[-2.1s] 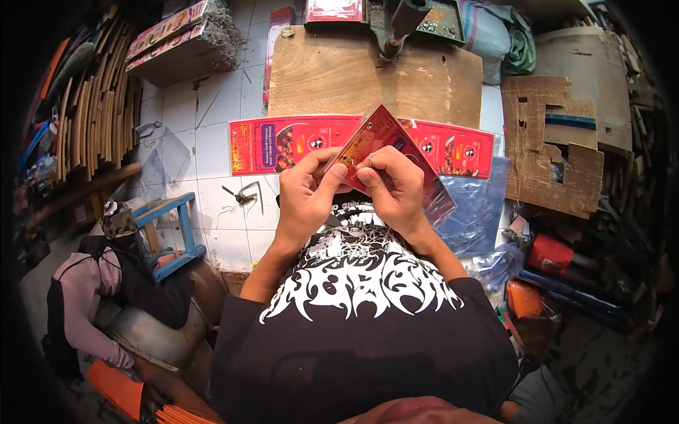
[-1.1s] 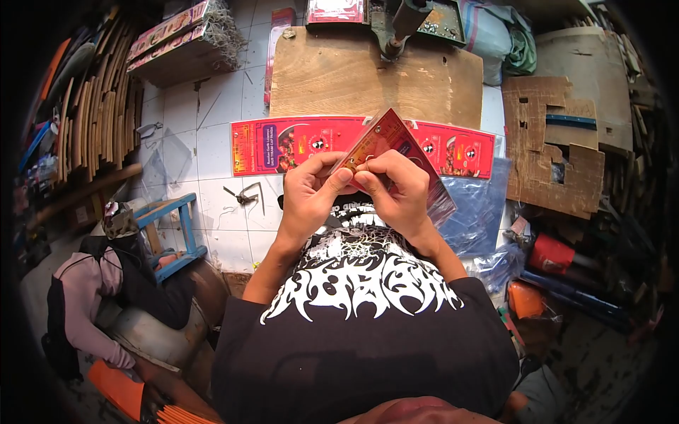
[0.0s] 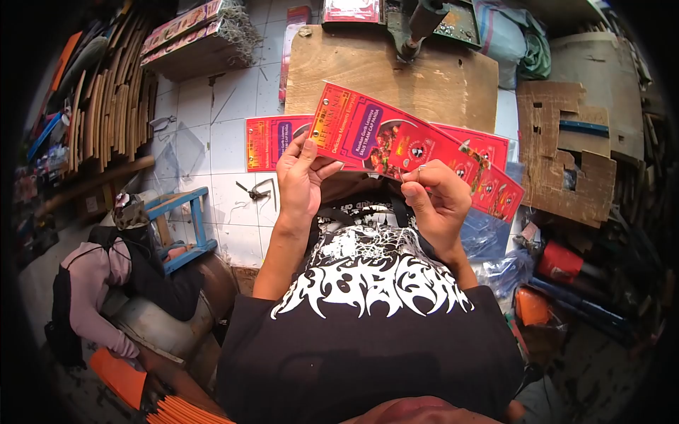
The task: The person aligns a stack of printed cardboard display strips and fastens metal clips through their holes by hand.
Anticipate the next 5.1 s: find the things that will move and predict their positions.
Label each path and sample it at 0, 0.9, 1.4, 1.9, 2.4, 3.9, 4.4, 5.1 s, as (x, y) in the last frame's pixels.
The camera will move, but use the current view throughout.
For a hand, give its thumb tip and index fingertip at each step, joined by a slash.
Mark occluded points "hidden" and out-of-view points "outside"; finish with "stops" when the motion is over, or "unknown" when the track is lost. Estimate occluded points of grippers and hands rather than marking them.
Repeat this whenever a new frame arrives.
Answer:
red printed display strip: (435, 154) (405, 87) stops
red printed display strip: (467, 138) (467, 138) (384, 143) (404, 166) (395, 193) (379, 192) (373, 197) (372, 197)
small metal wire clip: (414, 174) (472, 143) (454, 144) (429, 146) (394, 150) (379, 153) (376, 151) (379, 156)
left hand: (307, 139)/(317, 130) (245, 125)/(231, 115) (245, 146)/(240, 145) (303, 154)/(301, 120) (359, 181)/(374, 135) (351, 185)/(360, 139) (349, 185)/(356, 140) (346, 196)/(360, 144)
right hand: (404, 184)/(409, 180) (472, 144)/(476, 145) (507, 159)/(507, 163) (476, 141)/(477, 137) (393, 159)/(397, 158) (380, 159)/(387, 161) (376, 157)/(382, 160) (376, 164)/(385, 167)

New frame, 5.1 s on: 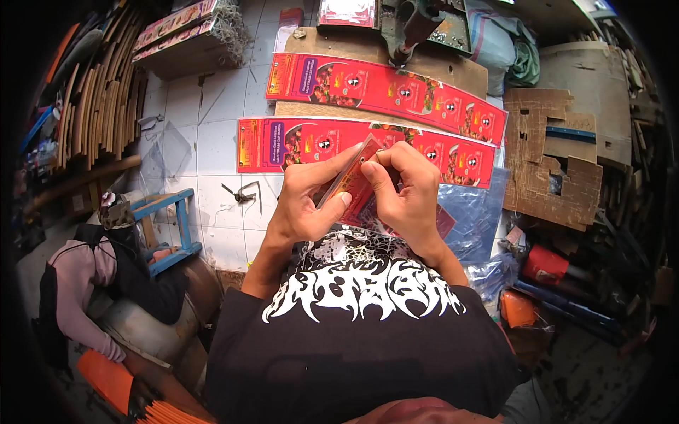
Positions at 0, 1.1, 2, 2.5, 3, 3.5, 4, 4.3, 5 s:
red printed display strip: (366, 196) (384, 199) (393, 162) (401, 160) (402, 154) (404, 154) stops
small metal wire clip: (371, 157) (374, 158) (356, 159) (356, 161) (357, 166) (362, 157) (357, 160) stops
left hand: (337, 197)/(353, 145) (344, 189)/(359, 153) (339, 181)/(338, 153) (339, 179)/(337, 149) (344, 182)/(340, 150) (342, 176)/(340, 146) (343, 178)/(339, 146) (347, 178)/(344, 148) (336, 173)/(335, 159)
right hand: (368, 165)/(377, 168) (375, 167)/(383, 162) (354, 165)/(359, 167) (352, 169)/(360, 168) (355, 173)/(362, 171) (356, 165)/(364, 164) stops

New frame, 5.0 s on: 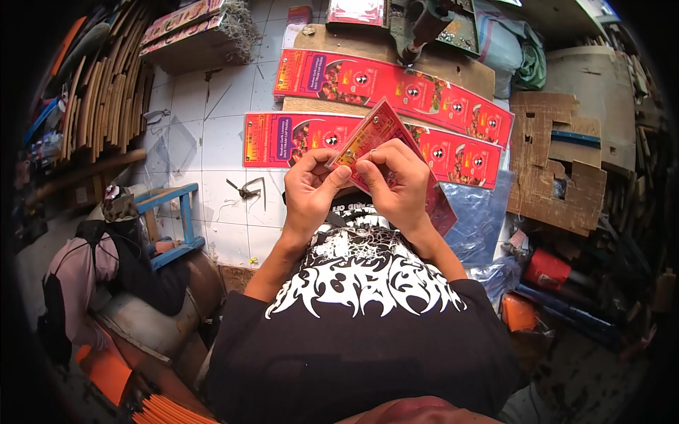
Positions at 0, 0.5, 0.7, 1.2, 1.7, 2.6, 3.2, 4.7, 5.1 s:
red printed display strip: (414, 156) (416, 156) (414, 156) (404, 191) (390, 204) (386, 208) (400, 195) (399, 241) (400, 239)
small metal wire clip: (365, 156) (360, 158) (362, 157) (399, 152) (387, 175) (385, 179) (400, 163) (391, 192) (387, 192)
left hand: (343, 168)/(343, 154) (349, 173)/(349, 147) (350, 173)/(349, 147) (331, 186)/(341, 161) (321, 198)/(329, 195) (323, 209)/(329, 203) (322, 186)/(331, 170) (365, 209)/(371, 198) (366, 208)/(369, 196)
right hand: (362, 163)/(370, 162) (359, 167)/(366, 162) (359, 165)/(368, 160) (398, 161)/(400, 156) (389, 184)/(392, 178) (385, 187)/(389, 183) (397, 171)/(400, 167) (393, 199)/(392, 196) (390, 202)/(389, 197)

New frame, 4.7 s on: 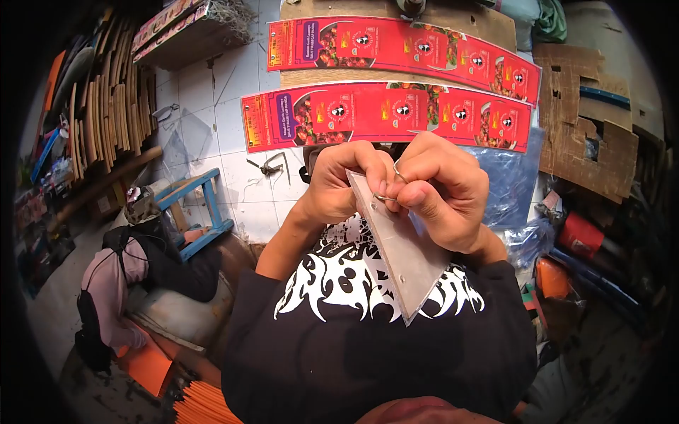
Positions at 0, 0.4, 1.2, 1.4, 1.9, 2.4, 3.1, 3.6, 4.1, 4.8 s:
red printed display strip: (408, 244) (409, 241) (408, 243) (409, 244) (409, 246) (409, 251) (400, 169) (416, 91) (416, 57) (417, 46)
small metal wire clip: (394, 182) (389, 183) (387, 179) (386, 182) (389, 190) (381, 189) (554, 116) (550, 141) hidden hidden
left hand: (363, 205)/(374, 187) (366, 202)/(372, 185) (359, 203)/(367, 187) (359, 204)/(369, 187) (361, 204)/(368, 189) (360, 207)/(367, 188) (292, 169)/(295, 161) (239, 109)/(247, 99) (271, 69)/(249, 58) (279, 65)/(259, 53)
right hand: (396, 194)/(397, 187) (393, 197)/(393, 188) (387, 186)/(391, 186) (393, 191)/(393, 189) (395, 197)/(393, 197) (383, 200)/(389, 195) (578, 125)/(555, 123) (573, 149)/(554, 144) (555, 101)/(548, 103) (548, 79)/(541, 82)

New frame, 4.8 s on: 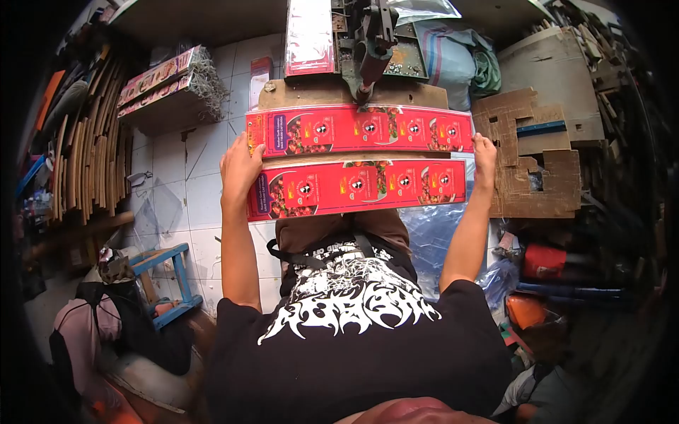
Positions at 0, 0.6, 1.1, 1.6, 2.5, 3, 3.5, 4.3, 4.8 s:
red printed display strip: (361, 184) (357, 190) (349, 186) (360, 191) (348, 221) (338, 221) (344, 213) (356, 120) (351, 135)
small metal wire clip: hidden hidden hidden hidden (331, 177) (329, 186) (329, 205) (362, 199) (428, 168)
left hand: (260, 147)/(243, 135) (233, 195)/(222, 193) (226, 191)/(212, 172) (236, 194)/(236, 168) (307, 210)/(310, 170) (291, 233)/(303, 180) (270, 234)/(283, 186) (232, 159)/(233, 136) (235, 159)/(230, 146)
right hand: (476, 133)/(471, 137) (465, 171)/(465, 177) (468, 170)/(467, 176) (481, 155)/(474, 159) (331, 185)/(332, 182) (326, 196)/(329, 194) (328, 215)/(329, 213) (360, 213)/(360, 212) (430, 172)/(426, 172)

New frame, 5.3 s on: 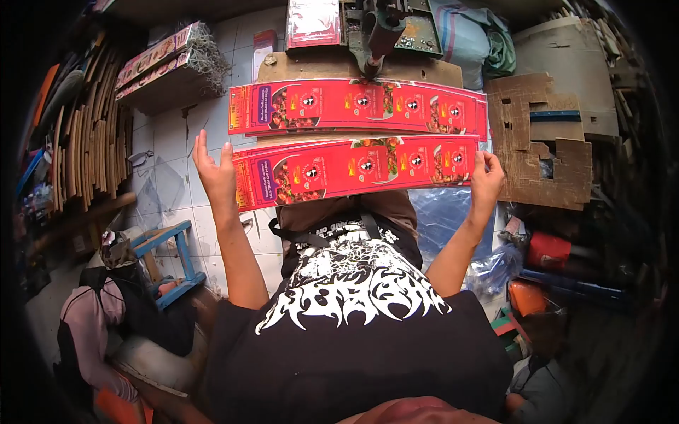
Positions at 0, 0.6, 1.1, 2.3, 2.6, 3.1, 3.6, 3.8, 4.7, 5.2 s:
red printed display strip: (363, 165) (364, 172) (336, 296) (344, 228) (346, 213) (344, 212) (349, 204) (351, 189) (344, 186) (347, 185)
left hand: (227, 144)/(205, 131) (229, 176)/(220, 171) (257, 211)/(256, 186) (337, 200)/(341, 176) (338, 201)/(341, 174) (340, 198)/(342, 177) (340, 216)/(336, 177) (337, 206)/(330, 175) stops
right hand: (479, 152)/(481, 154) (488, 164)/(487, 166) (456, 181)/(457, 179) (355, 193)/(359, 194) (354, 193)/(361, 193) (352, 191)/(359, 191) (359, 181)/(361, 183) (353, 194)/(357, 195) (344, 194)/(349, 193) (340, 195)/(346, 193)

